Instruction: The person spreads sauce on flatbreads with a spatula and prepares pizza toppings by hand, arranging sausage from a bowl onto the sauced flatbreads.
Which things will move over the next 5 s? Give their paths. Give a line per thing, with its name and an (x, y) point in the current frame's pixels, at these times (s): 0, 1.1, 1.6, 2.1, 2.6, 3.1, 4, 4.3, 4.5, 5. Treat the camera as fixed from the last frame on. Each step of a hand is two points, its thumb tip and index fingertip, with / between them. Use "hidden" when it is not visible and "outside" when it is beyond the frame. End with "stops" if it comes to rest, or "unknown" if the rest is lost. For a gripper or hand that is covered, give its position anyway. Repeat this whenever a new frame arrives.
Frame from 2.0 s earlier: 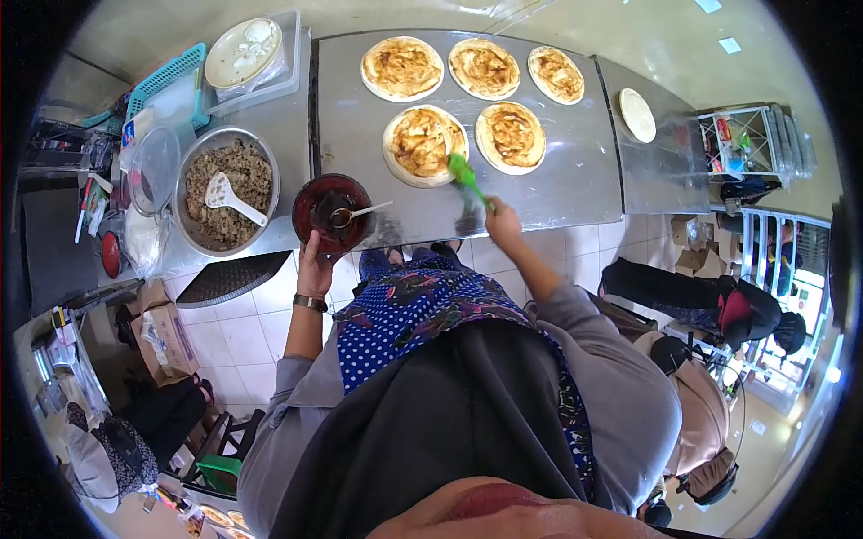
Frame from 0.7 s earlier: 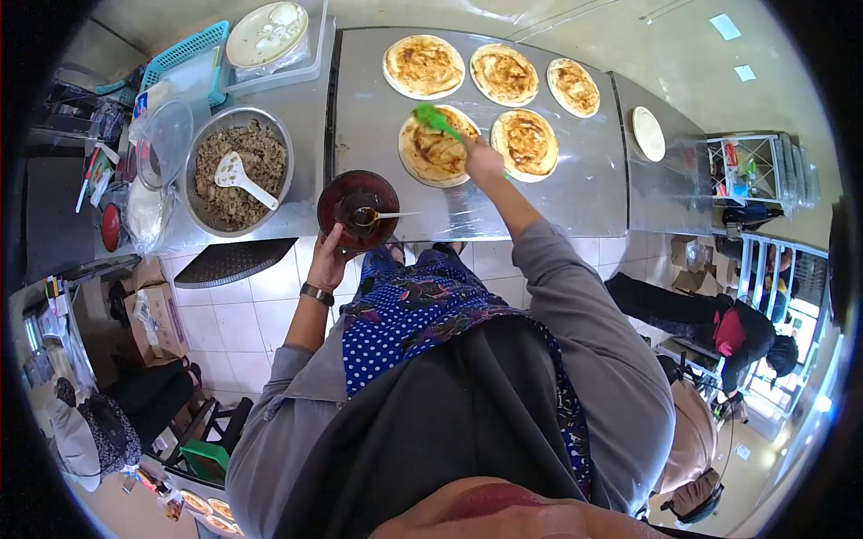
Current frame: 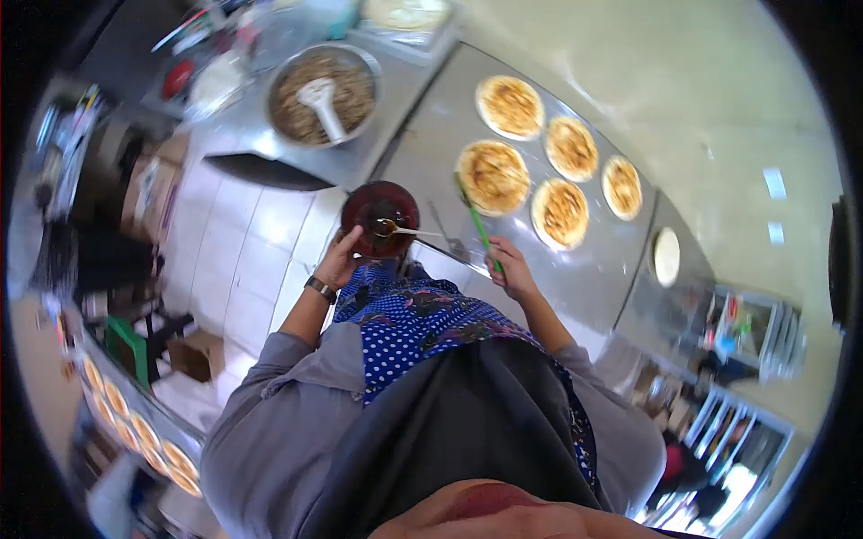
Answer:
dark red sauce bowl: (379, 220) (145, 427) (128, 404) (130, 409) stops
metal spoon: (403, 230) (147, 413) (130, 393) (133, 399) stops
green spatula: (477, 222) (113, 206) (94, 268) (85, 327) (85, 336) (93, 340) stops
brown printed sauce pouch: hidden hidden hidden (67, 364) (67, 364) (67, 364) (67, 364) (68, 367) (68, 378) (54, 399)
left hand: (359, 228)/(363, 219) (149, 439)/(153, 430) (132, 409)/(136, 403) (130, 412)/(138, 408) (131, 415)/(143, 409) (123, 422)/(131, 433) (71, 378)/(74, 382) unknown
right hand: (491, 251)/(484, 243) (97, 238)/(101, 241) (85, 276)/(84, 273) (80, 331)/(78, 329) (82, 347)/(77, 343) (81, 352)/(79, 348) (52, 359)/(47, 359) (58, 368)/(58, 367) (59, 373)/(59, 372) unknown

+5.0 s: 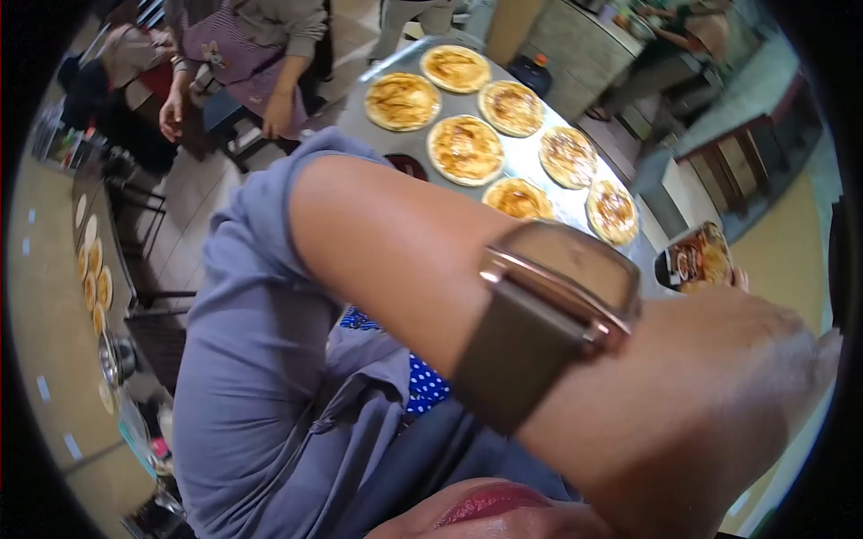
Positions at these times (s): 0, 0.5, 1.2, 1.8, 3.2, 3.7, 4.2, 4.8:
brown printed sauce pouch: (697, 260) (602, 191) (436, 208) (430, 222) (417, 215) (415, 226) (407, 213) (601, 283)
left hand: (605, 403)/(648, 387) (485, 234)/(484, 71) (412, 265)/(435, 242) (416, 264)/(433, 257) (409, 244)/(420, 235) (405, 260)/(417, 241) (392, 252)/(403, 229) (412, 254)/(436, 203)
right hand: (727, 267)/(727, 269) (680, 183)/(680, 192) (449, 133)/(454, 136) (431, 148)/(436, 152) (414, 188)/(425, 155) (437, 187)/(440, 173) (430, 189)/(434, 188) (674, 290)/(663, 278)

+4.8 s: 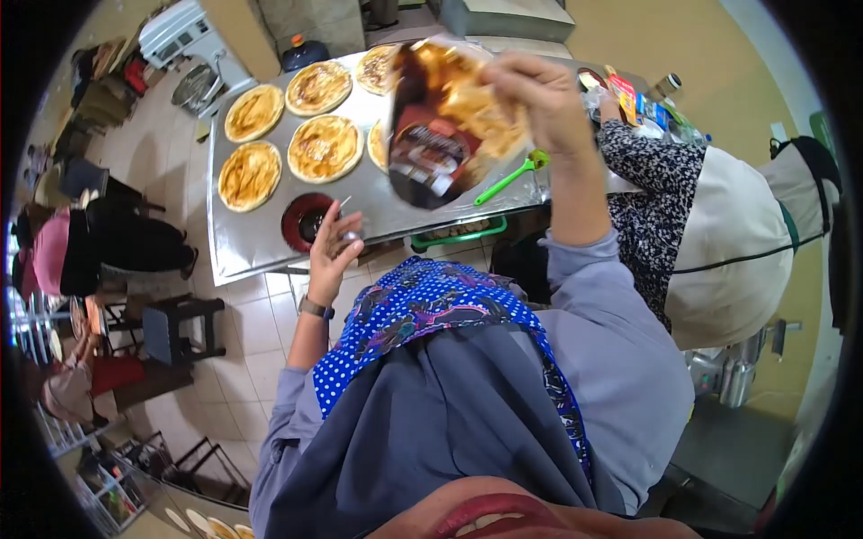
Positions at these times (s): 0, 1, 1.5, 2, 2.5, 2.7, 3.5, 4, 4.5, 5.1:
dark red sauce bowl: (309, 222) (309, 222) (309, 222) (309, 222) (309, 222) (308, 228) (262, 330) (224, 412) (195, 465) (163, 486)
metal spoon: (340, 206) (340, 206) (340, 206) (340, 206) (340, 206) (330, 221) (282, 308) (232, 389) (194, 450) (154, 476)
brown printed sauce pouch: (449, 124) (580, 58) (590, 75) (585, 82) (574, 74) (574, 74) hidden hidden hidden hidden
left hand: (362, 244)/(340, 203) (372, 310)/(364, 303) (368, 315)/(355, 310) (348, 295)/(335, 289) (297, 246)/(303, 246) (302, 246)/(308, 249) (262, 357)/(257, 345) (231, 428)/(229, 427) (199, 475)/(204, 476) (164, 491)/(174, 495)
right hand: (495, 74)/(481, 77) (593, 35)/(598, 40) (603, 63)/(608, 64) (603, 57)/(617, 61) (463, 143)/(466, 141) (471, 199)/(473, 197) (261, 305)/(254, 286) (221, 388)/(220, 385) (180, 448)/(180, 445) (142, 469)/(142, 468)

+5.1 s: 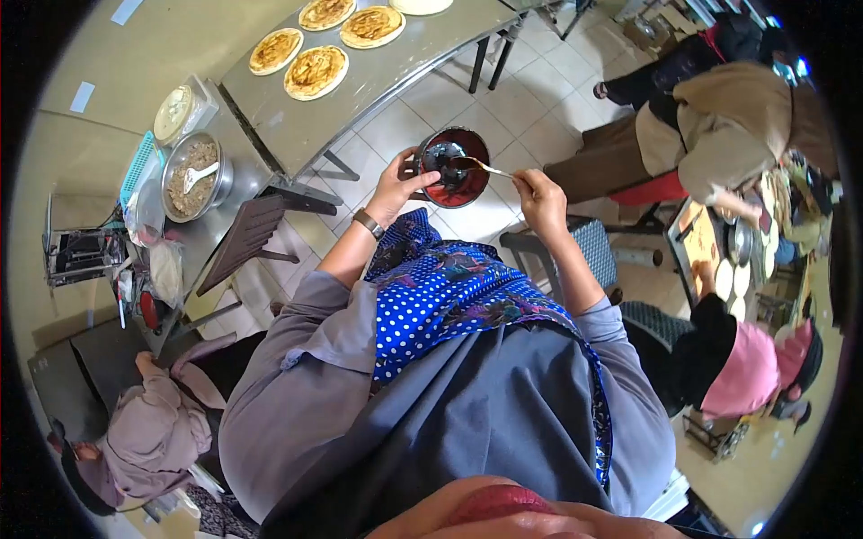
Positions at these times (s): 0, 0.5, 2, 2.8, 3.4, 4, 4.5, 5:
dark red sauce bowl: (452, 167) (439, 55) (392, 2) (405, 12) (383, 51) (302, 132) (289, 128) (289, 128)
metal spoon: (485, 167) (460, 67) outside outside (395, 42) (308, 120) (290, 117) (290, 117)
left hand: (436, 176)/(424, 152) (430, 47)/(416, 36) outside/(376, 1) outside/(388, 10) (377, 46)/(373, 58) (299, 138)/(302, 139) (284, 145)/(294, 154) (417, 260)/(427, 271)
right hand: (518, 179)/(520, 178) (488, 60)/(486, 59) outside outside outside (396, 76)/(398, 75) (347, 83)/(347, 84) (294, 202)/(290, 213)

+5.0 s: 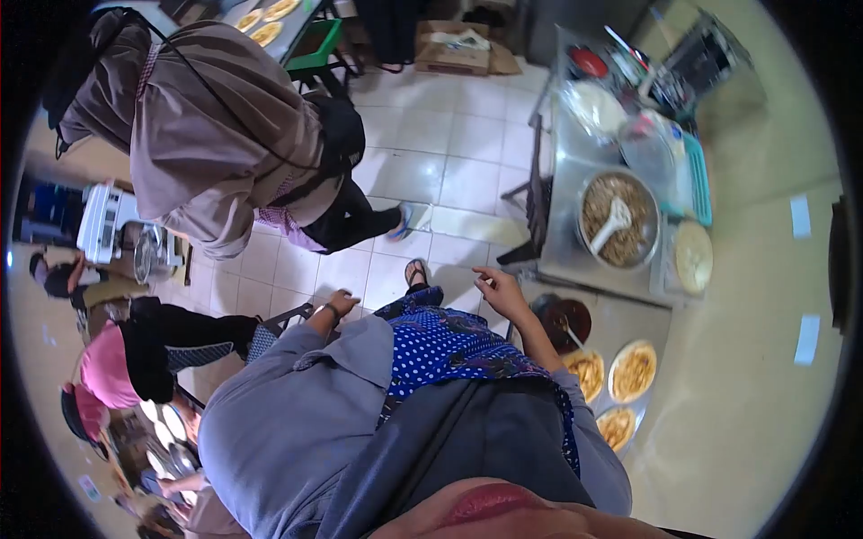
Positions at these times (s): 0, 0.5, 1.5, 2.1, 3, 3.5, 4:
green spatula: hidden hidden outside (287, 21) (235, 103) (364, 246) (460, 429)
left hand: (361, 299)/(351, 295) (344, 282)/(340, 286) (337, 166)/(337, 175) (323, 115)/(325, 128) (442, 130)/(451, 139) (496, 156)/(498, 156) (476, 219)/(475, 216)
right hand: (476, 284)/(476, 270) (402, 174)/(399, 170) (334, 2)/(334, 2) (323, 11)/(327, 7) (239, 112)/(243, 114) (351, 250)/(358, 257) (433, 420)/(438, 420)

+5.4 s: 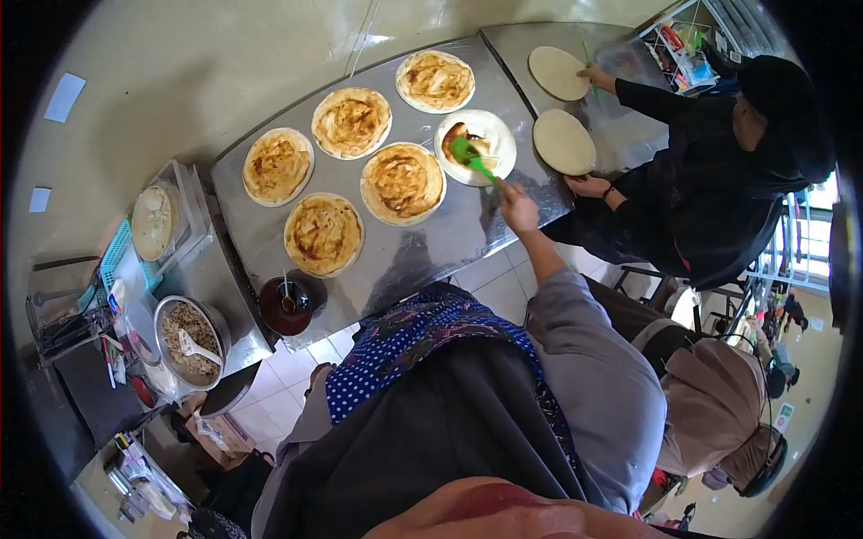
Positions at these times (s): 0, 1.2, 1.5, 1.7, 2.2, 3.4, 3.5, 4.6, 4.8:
green spatula: (476, 163) (482, 183) (500, 156) (492, 133) (506, 161) (542, 163) (521, 158) (525, 175) (491, 172)
left hand: (334, 362)/(329, 362) (346, 360)/(339, 360) (347, 354)/(339, 354) (341, 350)/(336, 350) (376, 314)/(374, 310) (465, 247)/(469, 228) (443, 262)/(447, 242) (295, 317)/(304, 312) (295, 320)/(299, 314)
right hand: (507, 195)/(500, 177) (510, 204)/(502, 193) (532, 183)/(522, 167) (513, 160)/(506, 144) (513, 191)/(512, 182) (572, 183)/(564, 174) (557, 179)/(548, 169) (532, 204)/(532, 193) (511, 200)/(509, 190)

